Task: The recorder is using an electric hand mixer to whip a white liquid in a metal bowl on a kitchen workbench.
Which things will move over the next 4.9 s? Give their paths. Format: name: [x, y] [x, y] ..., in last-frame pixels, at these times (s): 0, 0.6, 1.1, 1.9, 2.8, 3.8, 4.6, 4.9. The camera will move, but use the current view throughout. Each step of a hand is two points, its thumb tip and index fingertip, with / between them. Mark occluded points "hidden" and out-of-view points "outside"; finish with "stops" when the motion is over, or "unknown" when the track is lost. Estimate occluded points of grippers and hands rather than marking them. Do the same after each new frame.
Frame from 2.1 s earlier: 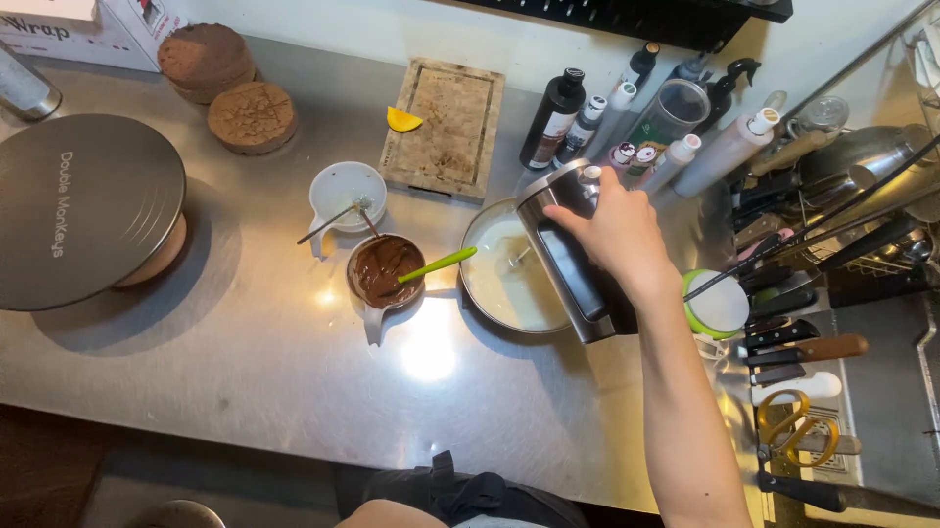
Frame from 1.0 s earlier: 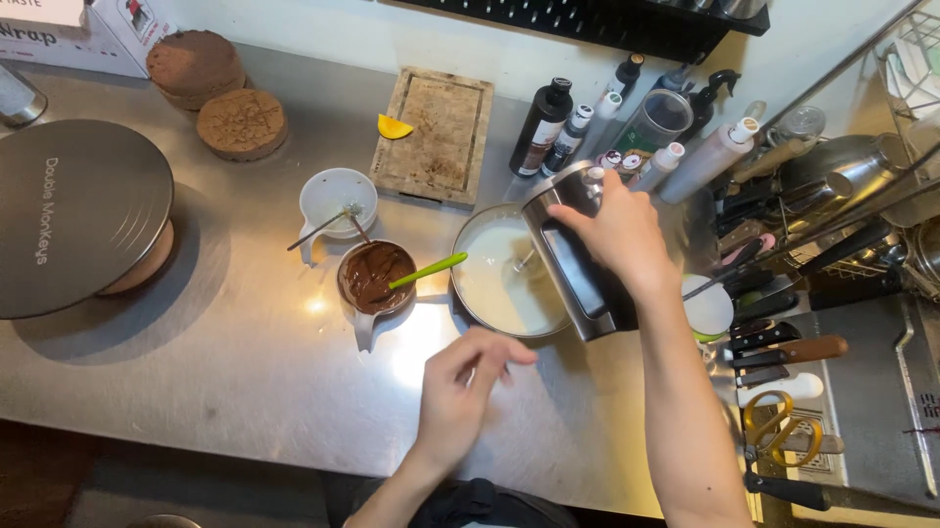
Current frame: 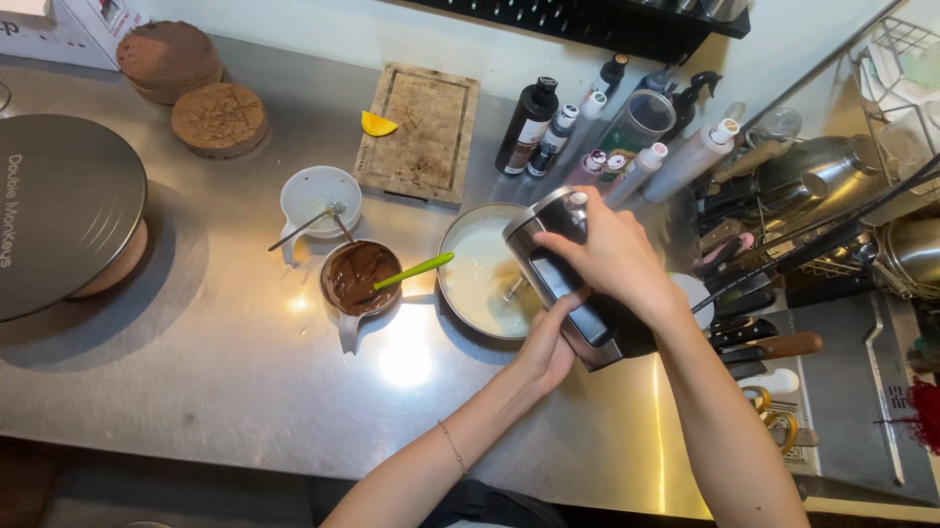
black and silver electric hand mixer: [577, 279] [536, 236] [540, 233] [534, 230] [524, 238] [560, 268] [542, 264] [555, 255]
left hand: [577, 292]/[591, 285] [502, 369]/[507, 372] [443, 337]/[439, 339] [440, 329]/[436, 313] [460, 324]/[427, 289] [469, 329]/[438, 302] stops
right hand: [538, 237]/[578, 197] [497, 191]/[538, 167] [502, 189]/[547, 160] [496, 189]/[536, 159] [486, 216]/[508, 167] [523, 225]/[569, 192] [512, 228]/[542, 193] [521, 219]/[556, 189]

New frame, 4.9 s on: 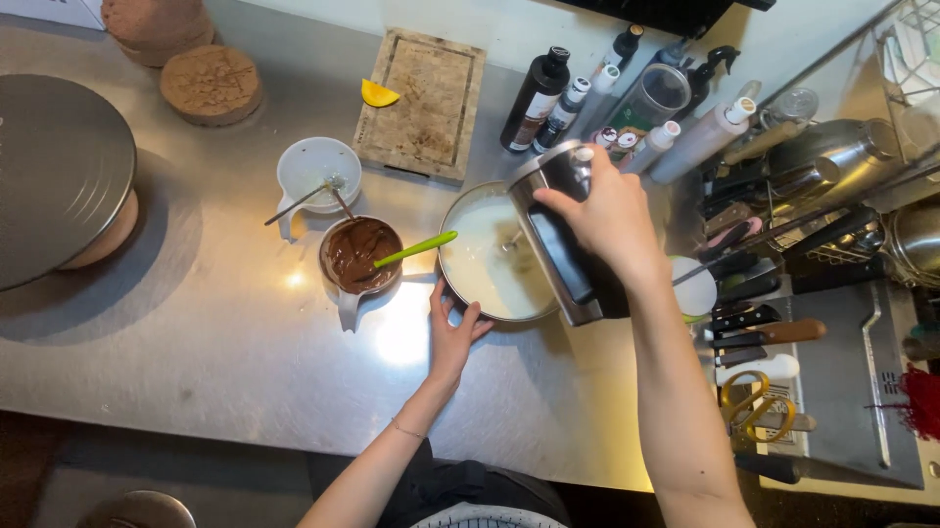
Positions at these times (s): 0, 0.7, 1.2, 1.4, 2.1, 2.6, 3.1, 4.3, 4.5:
black and silver electric hand mixer: [571, 235] [572, 260] [587, 269] [589, 258] [563, 241] [561, 236] [556, 232] [558, 266] [577, 285]
right hand: [537, 196]/[575, 164] [535, 222]/[571, 190] [551, 232]/[582, 192] [556, 218]/[592, 183] [535, 197]/[579, 164] [531, 195]/[574, 157] [524, 194]/[567, 156] [522, 235]/[549, 179] [540, 253]/[565, 201]

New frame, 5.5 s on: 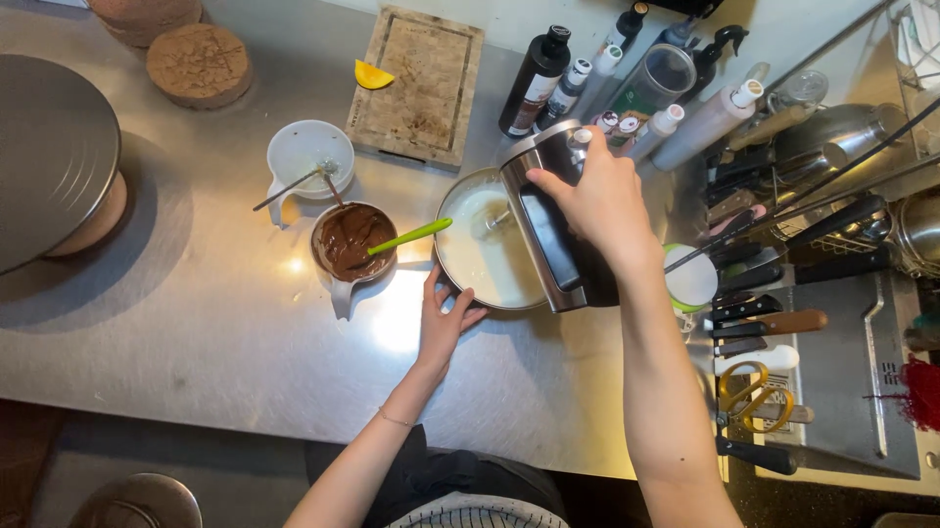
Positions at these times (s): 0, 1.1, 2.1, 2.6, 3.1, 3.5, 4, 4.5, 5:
black and silver electric hand mixer: [562, 217] [560, 241] [548, 224] [555, 229] [561, 253] [550, 221] [557, 244] [565, 250] [574, 249]
right hand: [531, 172]/[576, 143] [526, 201]/[566, 165] [512, 183]/[558, 150] [518, 186]/[563, 160] [525, 216]/[558, 174] [518, 182]/[554, 147] [526, 207]/[556, 161] [531, 211]/[564, 168] [540, 208]/[575, 163]

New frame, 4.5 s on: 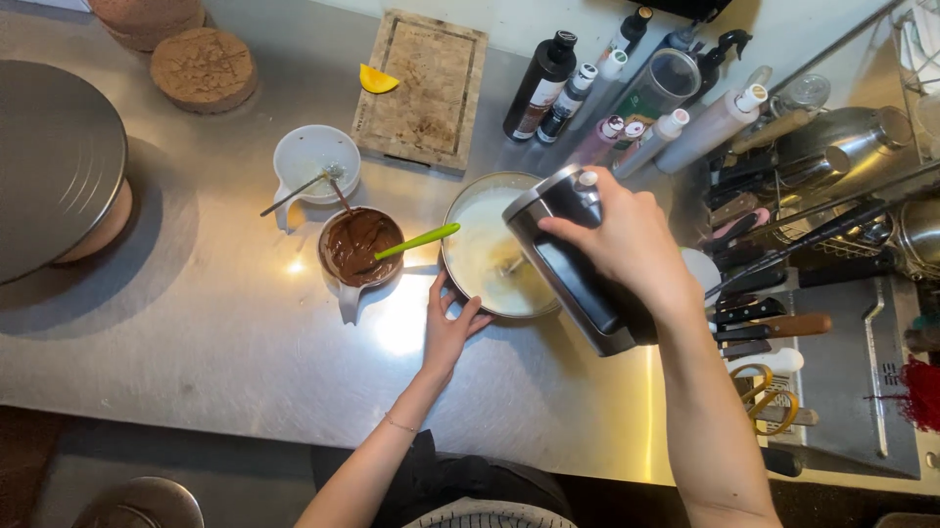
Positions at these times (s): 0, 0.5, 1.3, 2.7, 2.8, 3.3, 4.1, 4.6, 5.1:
black and silver electric hand mixer: [579, 260] [588, 259] [582, 265] [592, 254] [587, 245] [592, 236] [578, 208] [570, 228] [572, 233]
left hand: [476, 301]/[445, 271] [476, 300]/[445, 270] [476, 299]/[444, 271] [479, 300]/[447, 270] [479, 301]/[450, 271] [472, 293]/[468, 294] [157, 208]/[188, 187] [369, 230]/[369, 214] [450, 233]/[446, 224]
right hand: [544, 221]/[577, 177] [553, 218]/[588, 172] [549, 224]/[584, 183] [560, 211]/[598, 178] [557, 202]/[599, 173] [556, 189]/[602, 154] [540, 164]/[592, 144] [540, 183]/[587, 154] [534, 190]/[580, 155]

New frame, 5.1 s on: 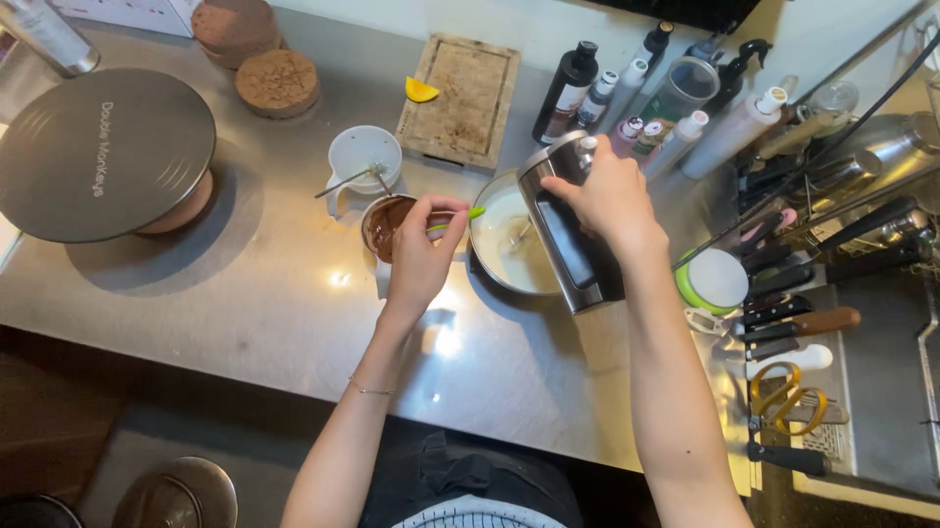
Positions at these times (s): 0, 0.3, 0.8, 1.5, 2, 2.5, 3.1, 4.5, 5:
black and silver electric hand mixer: [577, 223] [572, 218] [588, 225] [589, 220] [586, 209] [596, 211] [571, 205] [588, 245] [571, 237]
left hand: [463, 214]/[460, 207] [477, 223]/[474, 213] [453, 250]/[454, 245] [512, 268]/[512, 269] [495, 256]/[510, 234] unknown
right hand: [542, 181]/[587, 152] [541, 176]/[586, 154] [555, 184]/[602, 163] [559, 179]/[606, 155] [553, 168]/[597, 147] [568, 167]/[613, 145] [546, 167]/[584, 149] [555, 207]/[588, 171] [536, 202]/[570, 169]

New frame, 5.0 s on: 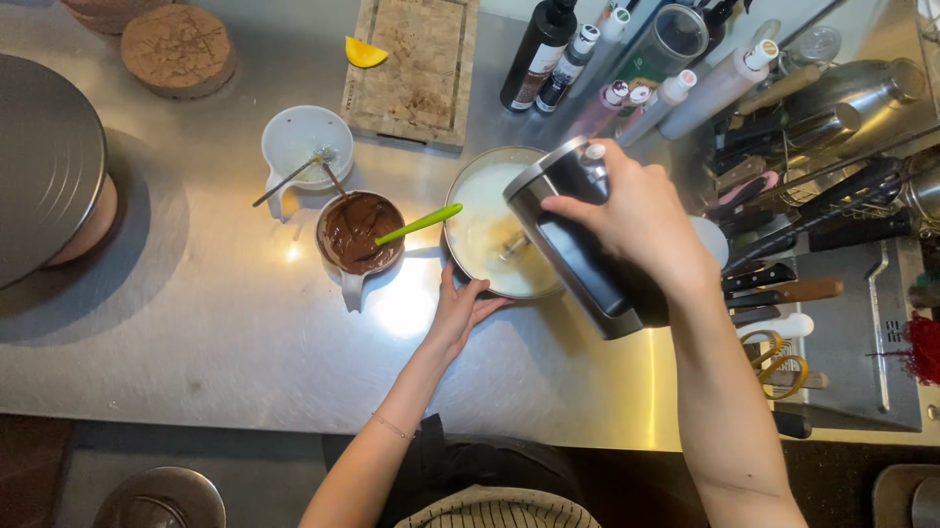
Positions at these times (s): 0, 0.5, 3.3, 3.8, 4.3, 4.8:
black and silver electric hand mixer: [585, 238] [596, 224] hidden hidden [513, 247] [559, 233]
right hand: [543, 201]/[577, 155] [556, 189]/[595, 153] outside outside outside [692, 74]/[711, 53]

